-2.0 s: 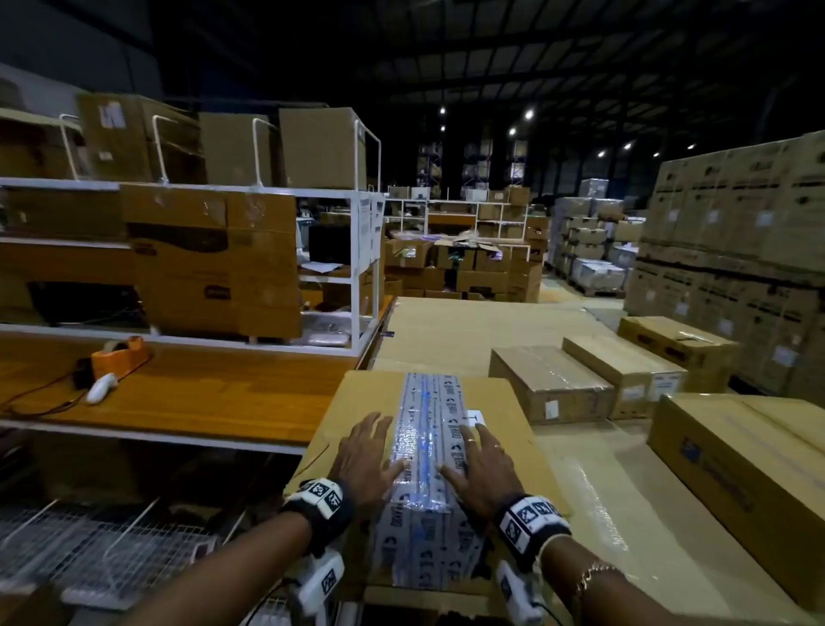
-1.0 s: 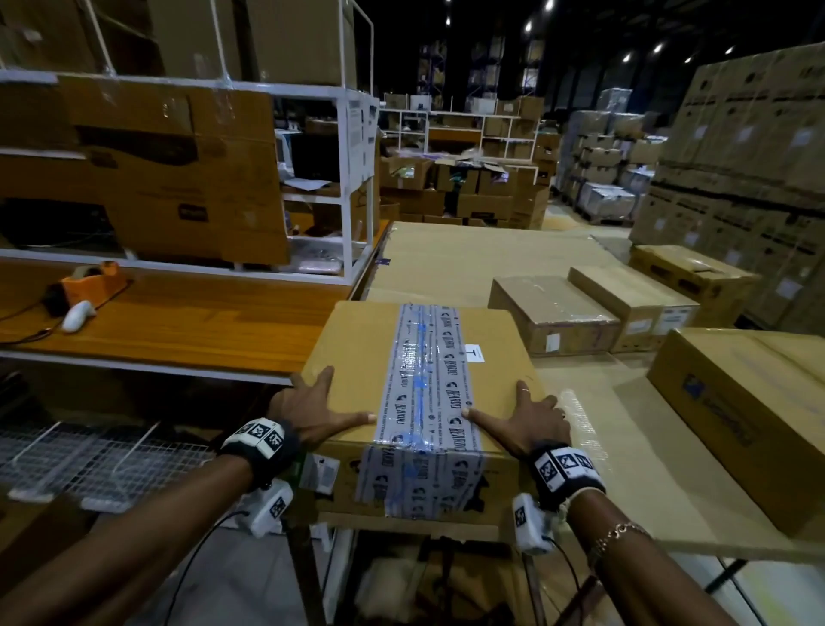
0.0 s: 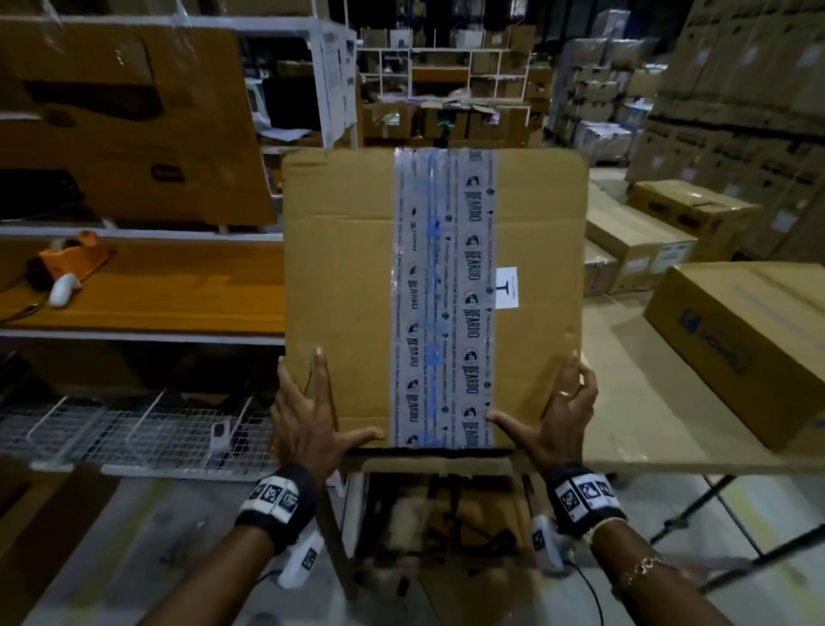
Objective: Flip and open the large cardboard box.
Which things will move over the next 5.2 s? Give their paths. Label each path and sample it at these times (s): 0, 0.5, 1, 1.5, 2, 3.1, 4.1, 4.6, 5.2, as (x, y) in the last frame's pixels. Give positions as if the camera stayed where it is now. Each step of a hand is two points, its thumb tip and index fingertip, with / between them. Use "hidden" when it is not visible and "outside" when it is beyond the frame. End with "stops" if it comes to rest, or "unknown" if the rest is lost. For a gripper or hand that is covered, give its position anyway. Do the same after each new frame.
large cardboard box with printed tape: (434, 301) (434, 314) (438, 330) (436, 333) (437, 330) (447, 292) (429, 365) (420, 362) (406, 355)
left hand: (386, 434)/(316, 354) (396, 449)/(325, 382) (403, 330)/(359, 215) (395, 322)/(360, 215) (313, 218)/(253, 174) (336, 284)/(284, 218) (338, 458)/(288, 385) (331, 437)/(290, 372) (389, 361)/(402, 356)
right hand: (488, 413)/(573, 354) (491, 447)/(574, 385) (448, 351)/(492, 239) (461, 335)/(495, 215) (556, 248)/(620, 200) (546, 313)/(597, 259) (515, 448)/(588, 401) (506, 430)/(570, 389) (423, 417)/(416, 373)

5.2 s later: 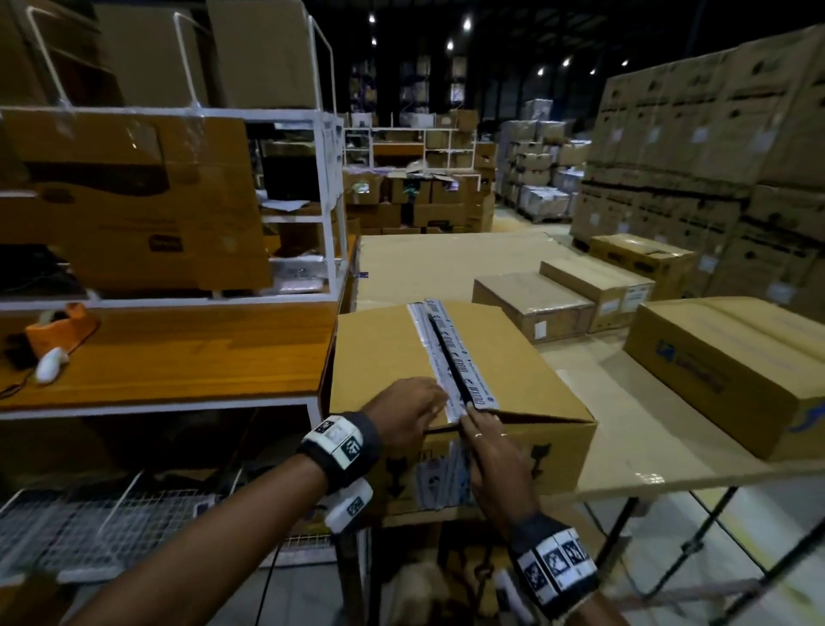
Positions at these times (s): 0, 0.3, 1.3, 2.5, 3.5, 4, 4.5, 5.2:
large cardboard box with printed tape: (454, 398) (454, 405) (472, 389) (463, 378) (437, 381) (433, 356) (405, 371) (406, 373)
left hand: (437, 405)/(445, 400) (472, 366)/(492, 344) (548, 369)/(559, 374) (526, 344)/(531, 342) (452, 435)/(461, 407) (367, 346)/(371, 318) (225, 424)/(220, 415) (292, 436)/(283, 458)
right hand: (476, 454)/(462, 414) (507, 413)/(505, 363) (578, 392)/(571, 382) (539, 363)/(540, 353) (471, 379)/(448, 372) (376, 318)/(352, 286) (308, 396)/(274, 381) (317, 390)/(308, 395)

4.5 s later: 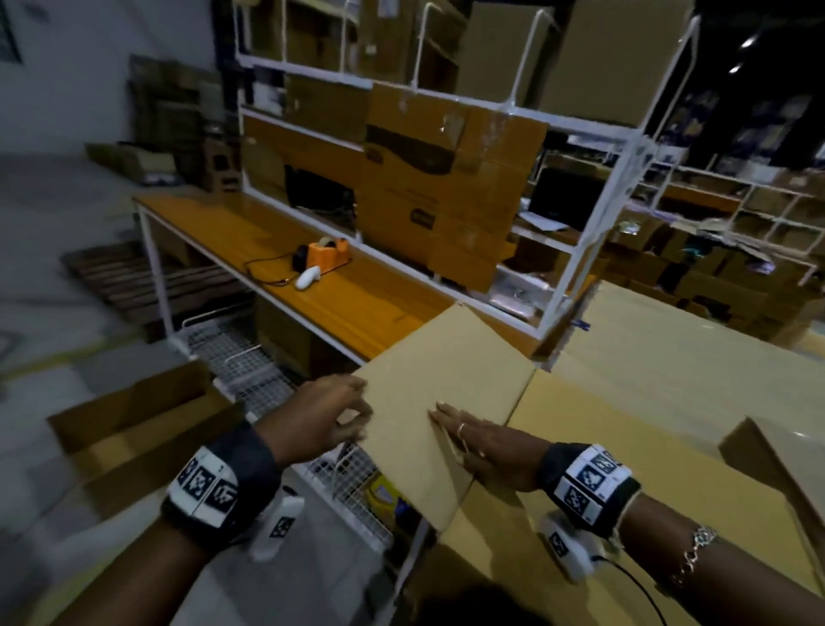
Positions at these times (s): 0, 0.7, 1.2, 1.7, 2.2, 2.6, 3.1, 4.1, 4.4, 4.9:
large cardboard box with printed tape: (593, 516) (592, 516) (599, 508) (574, 475) (594, 503) (633, 552) (616, 556) (611, 490) (605, 497) (604, 507)
left hand: (370, 429)/(372, 414) (419, 484)/(400, 491) (469, 490)/(466, 462) (502, 429)/(487, 427) (502, 436)/(499, 427) (552, 464)/(551, 453) (567, 502)/(583, 442) (616, 414)/(628, 401) (611, 417)/(618, 413) (581, 400)/(595, 397)
right hand: (459, 451)/(436, 409) (471, 446)/(460, 441) (491, 442)/(473, 438) (506, 417)/(489, 406) (515, 413)/(499, 404) (603, 470)/(588, 456) (632, 530)/(654, 483) (645, 436)/(641, 413) (643, 434)/(632, 423) (694, 457)/(690, 448)

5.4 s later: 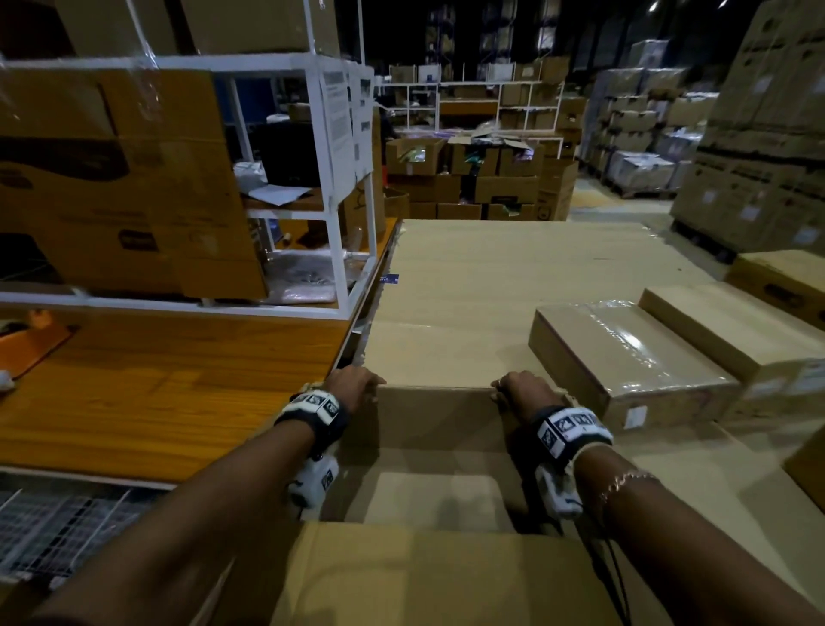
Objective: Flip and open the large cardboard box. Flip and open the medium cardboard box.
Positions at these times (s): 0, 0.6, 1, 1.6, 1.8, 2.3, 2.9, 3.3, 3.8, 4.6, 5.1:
large cardboard box with printed tape: (436, 516) outside outside outside hidden outside outside outside outside outside outside
left hand: (373, 393)/(385, 386) (392, 513)/(389, 500) (364, 569)/(375, 494) outside unknown
right hand: (494, 395)/(502, 400) (428, 527)/(478, 545) (462, 591)/(473, 535) outside unknown

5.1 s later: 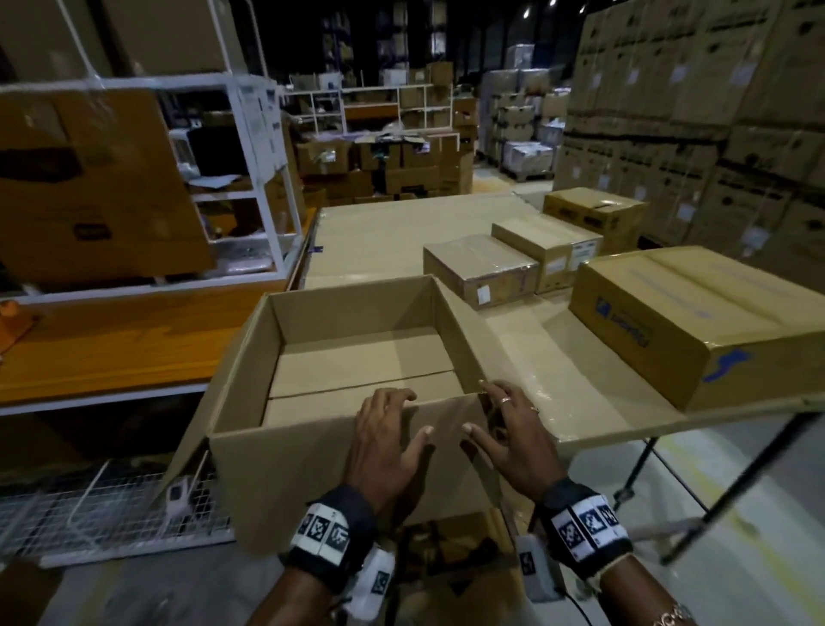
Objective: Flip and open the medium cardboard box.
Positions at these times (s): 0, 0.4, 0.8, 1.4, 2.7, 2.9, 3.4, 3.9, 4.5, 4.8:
large cardboard box with printed tape: (361, 400) (624, 305) stops
medium cardboard box with blue Flipkart logo: (696, 320) (696, 320) (696, 320) (705, 324) (667, 332) (671, 330) (680, 297) (645, 279) (657, 286) (709, 277)
left hand: (430, 429)/(420, 402) (607, 431)/(584, 397) (721, 390)/(688, 363) (745, 327)/(704, 321) (692, 322)/(635, 303) (700, 331)/(643, 303) (728, 349)/(666, 300) (700, 357)/(625, 310) (664, 383)/(664, 318) (737, 264)/(715, 215)
right hand: (467, 425)/(481, 382) (619, 426)/(636, 390) (744, 399)/(770, 371) (799, 327)/(820, 305) (762, 315)/(755, 291) (772, 321)/(763, 295) (801, 346)/(800, 294) (752, 359)/(759, 311) (759, 378)/(768, 331) (809, 261)/outside

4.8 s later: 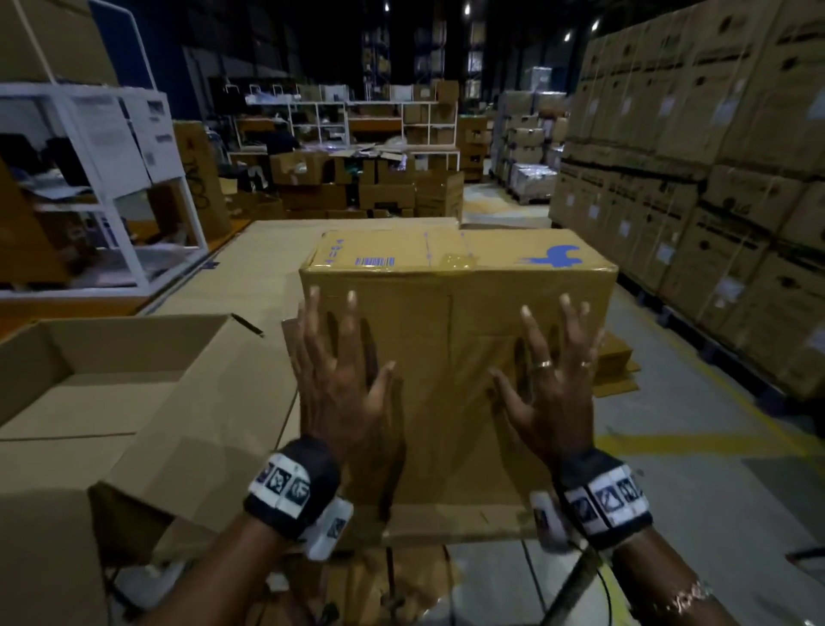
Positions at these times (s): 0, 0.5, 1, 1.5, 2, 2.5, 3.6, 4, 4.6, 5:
medium cardboard box with blue Flipkart logo: (454, 361) (462, 367) (466, 421) (467, 497) (436, 467) (431, 437) (440, 443) (459, 433) (460, 414) (446, 405)
left hand: (396, 362)/(350, 301) (399, 320)/(372, 283) (322, 405)/(316, 394) (312, 586)/(312, 477) (335, 552)/(333, 473) (312, 586)/(354, 511) (427, 437)/(449, 409) (525, 384)/(551, 370) (542, 414)/(558, 414) (527, 377)/(541, 377)
right hand: (495, 368)/(529, 314) (496, 328)/(529, 281) (602, 406)/(619, 374) (579, 607)/(654, 440) (520, 556)/(545, 475) (521, 552)/(530, 508) (453, 495)/(471, 448) (544, 434)/(566, 392) (541, 459)/(549, 437) (556, 436)/(560, 442)

